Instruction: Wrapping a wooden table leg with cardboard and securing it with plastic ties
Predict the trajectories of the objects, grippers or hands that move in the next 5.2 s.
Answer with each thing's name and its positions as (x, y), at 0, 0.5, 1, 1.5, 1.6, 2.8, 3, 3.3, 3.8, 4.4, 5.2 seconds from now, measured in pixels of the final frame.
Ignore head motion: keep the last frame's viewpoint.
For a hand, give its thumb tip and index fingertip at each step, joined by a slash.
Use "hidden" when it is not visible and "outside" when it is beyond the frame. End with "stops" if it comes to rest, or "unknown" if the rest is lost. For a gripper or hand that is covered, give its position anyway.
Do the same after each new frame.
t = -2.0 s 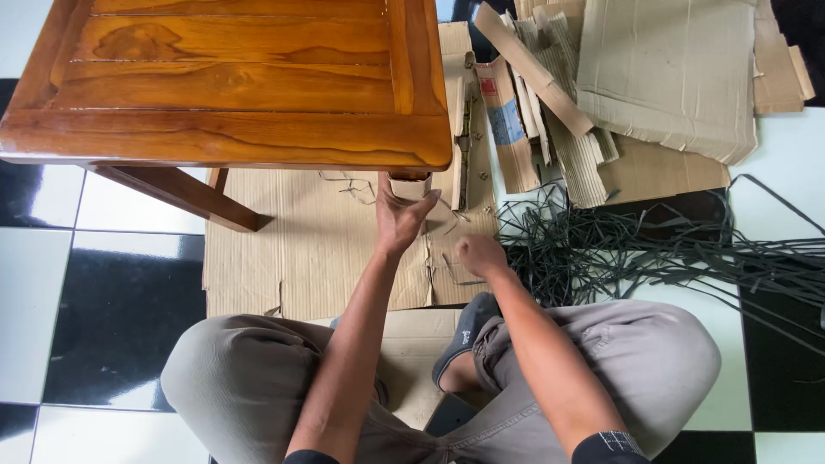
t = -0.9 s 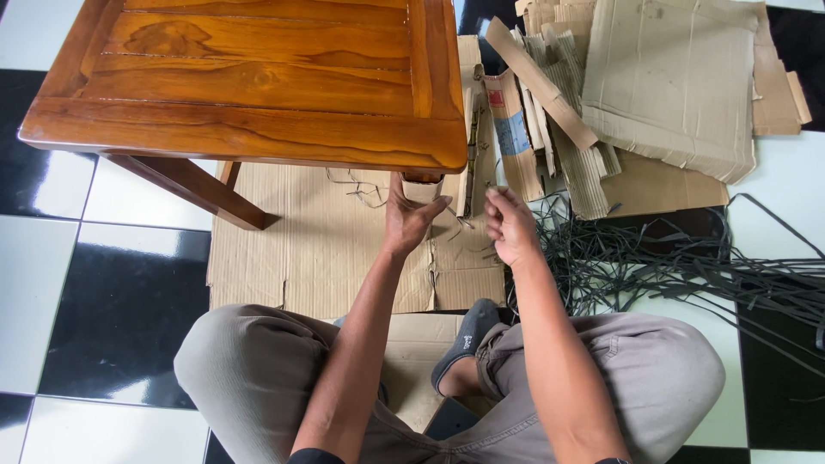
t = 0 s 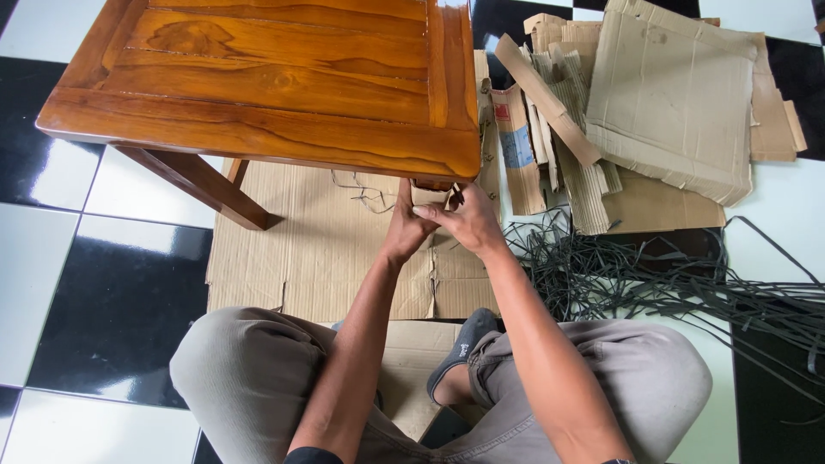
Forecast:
cardboard sleeve: (429, 200) (420, 219) stops
black plastic tie: (449, 196) (415, 193) (410, 201) (424, 211) (426, 213) (425, 220) (425, 221) (428, 221) (432, 227) (427, 225) (427, 214)
left hand: (451, 219)/(430, 175) (406, 183)/(409, 180) (388, 206)/(398, 203) (402, 221)/(407, 214) (404, 225)/(407, 220) (437, 246)/(434, 242) (433, 245)/(430, 241) (435, 244)/(432, 238) (428, 236)/(427, 239) (425, 230)/(425, 235) (410, 216)/(421, 219)
right hand: (410, 207)/(432, 190) (411, 213)/(425, 181) (413, 206)/(439, 184) (444, 219)/(444, 219) (447, 220)/(443, 223) (426, 223)/(425, 222) (426, 223)/(428, 224) (431, 225)/(432, 224) (445, 235)/(435, 227) (437, 236)/(434, 232) (434, 222)/(442, 217)

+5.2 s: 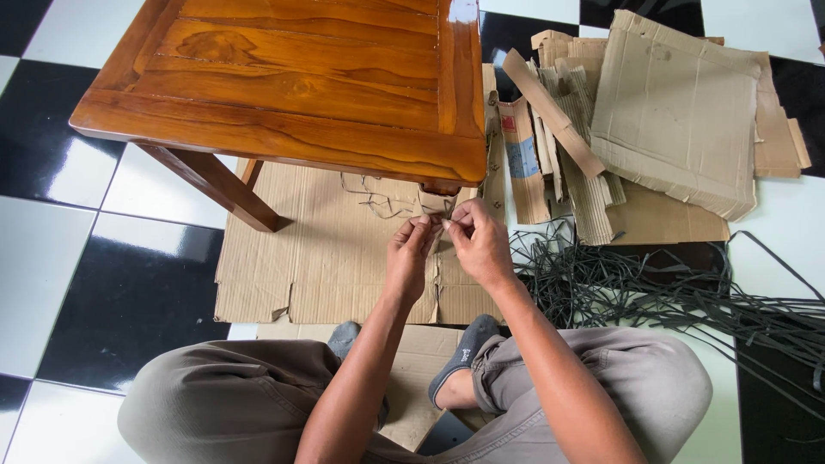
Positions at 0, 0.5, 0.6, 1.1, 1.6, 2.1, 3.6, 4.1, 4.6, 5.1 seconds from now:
left hand: (423, 218)/(433, 221) (444, 232)/(441, 220) (441, 233)/(438, 226) (427, 225)/(422, 227) (450, 244)/(447, 245) (435, 227)/(438, 231) (439, 218)/(443, 212) stops
right hand: (447, 224)/(454, 220) (449, 227)/(445, 226) (450, 227)/(447, 227) (469, 217)/(469, 219) (466, 211)/(467, 212) (458, 221)/(458, 216) (452, 218)/(449, 218) (453, 218)/(452, 220) (453, 216)/(453, 216) (455, 223)/(450, 219)

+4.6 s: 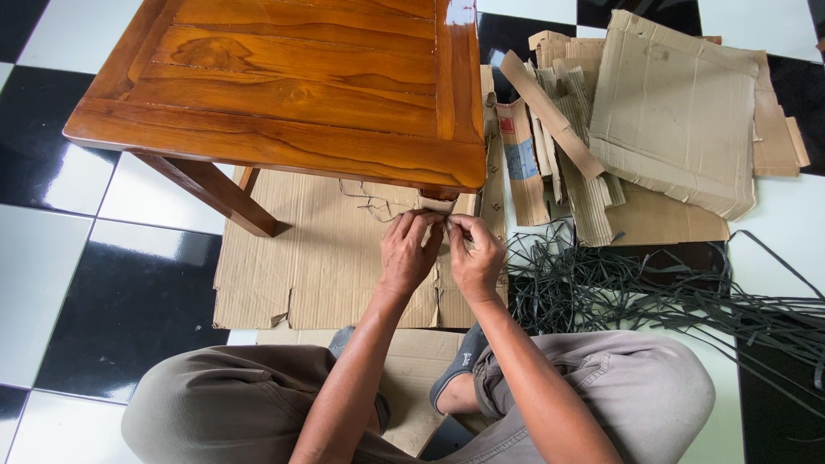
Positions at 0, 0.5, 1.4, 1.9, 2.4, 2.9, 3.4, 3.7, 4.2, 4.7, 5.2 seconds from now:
black plastic tie: hidden hidden hidden hidden hidden hidden hidden hidden (531, 281) (555, 248) (536, 246)
left hand: (435, 224)/(439, 222) (437, 224)/(442, 220) (437, 224)/(438, 224) (427, 222)/(427, 221) (428, 220)/(428, 217) (431, 218)/(432, 216) (449, 228)/(447, 234) (447, 237)/(448, 243) (463, 284)/(457, 282) (475, 275)/(471, 272) (495, 266)/(494, 257)
right hand: (451, 221)/(451, 221) (453, 228)/(448, 224) (448, 223)/(443, 222) (460, 220)/(457, 221) (459, 227)/(461, 230) (467, 236)/(468, 238) (464, 261)/(462, 259) (490, 277)/(489, 274) (526, 291)/(530, 281) (554, 247)/(567, 242) (556, 237)/(558, 232)

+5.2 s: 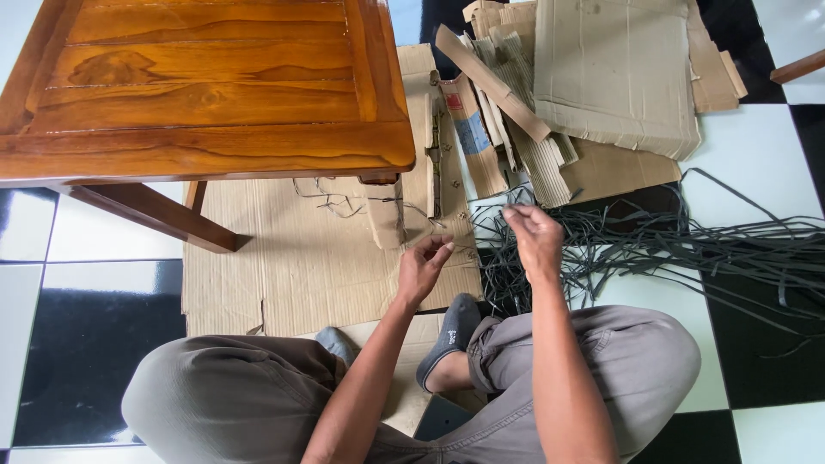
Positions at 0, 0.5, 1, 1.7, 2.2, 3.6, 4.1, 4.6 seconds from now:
black plastic tie: (487, 222) (450, 232) (441, 241) (439, 240) (433, 254) (379, 212) (360, 217) (383, 230)
left hand: (451, 248)/(450, 240) (445, 235)/(445, 235) (433, 235)/(428, 224) (412, 233)/(416, 230) (438, 263)/(440, 257) (375, 193)/(373, 199) (350, 218)/(352, 223) (370, 234)/(369, 235)
right hand: (504, 210)/(506, 205) (459, 240)/(458, 248) (456, 248)/(454, 251) (459, 245)/(461, 254) (445, 261)/(439, 249) (418, 187)/(425, 190) (412, 206)/(409, 210) (401, 237)/(400, 242)

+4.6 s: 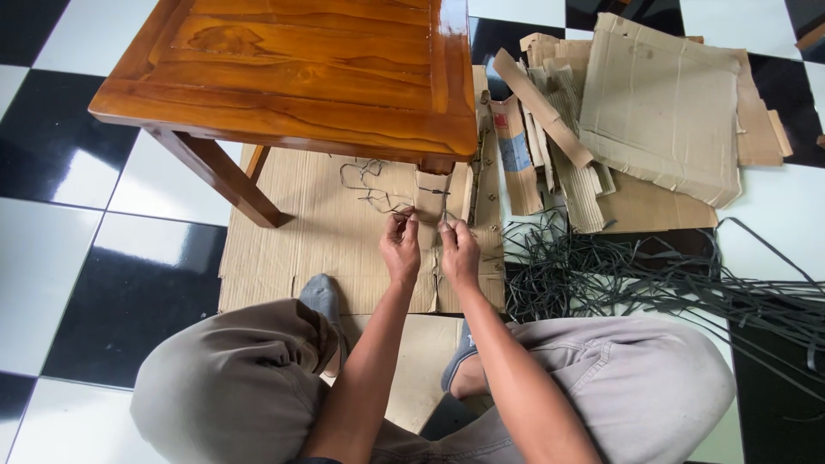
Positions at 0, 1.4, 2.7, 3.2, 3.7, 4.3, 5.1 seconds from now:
left hand: (415, 217)/(414, 218) (434, 221)/(431, 224) (442, 229)/(441, 230) (431, 219)/(428, 224) (428, 211)/(430, 215) (434, 222)/(431, 213) (434, 221)/(432, 221)
right hand: (443, 225)/(441, 230) (448, 223)/(449, 229) (443, 214)/(443, 217) (444, 218)/(441, 220) (441, 215)/(438, 213) (441, 217)/(435, 213) (448, 206)/(451, 205)

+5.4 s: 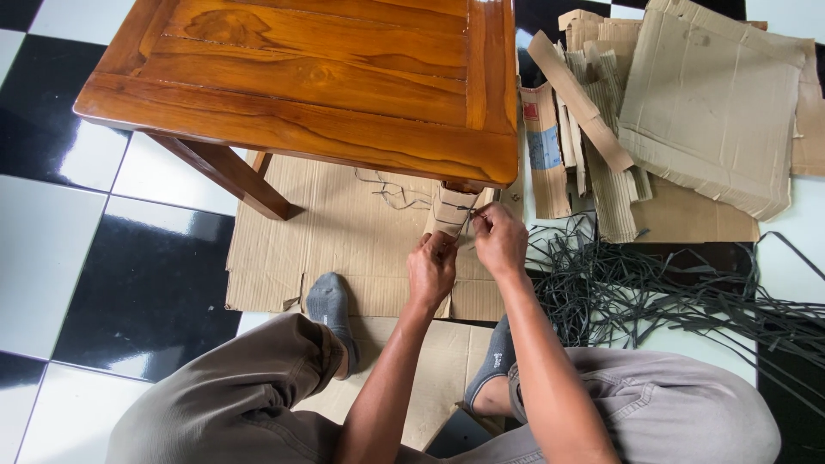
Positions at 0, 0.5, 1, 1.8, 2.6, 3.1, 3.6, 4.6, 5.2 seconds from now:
left hand: (455, 248)/(456, 245) (454, 252)/(456, 250) (460, 244)/(458, 248) (457, 235)/(457, 233) (452, 236)/(454, 232) (452, 235)/(455, 232) (453, 248)/(460, 237) (457, 236)/(457, 230) (448, 232)/(448, 229)
right hand: (476, 220)/(478, 220) (472, 231)/(472, 227) (464, 237)/(460, 232) (464, 236)/(467, 240) (464, 232)/(467, 232) (465, 236)/(461, 232) (462, 234)/(460, 232) (465, 231)/(462, 235) (471, 230)/(475, 226)

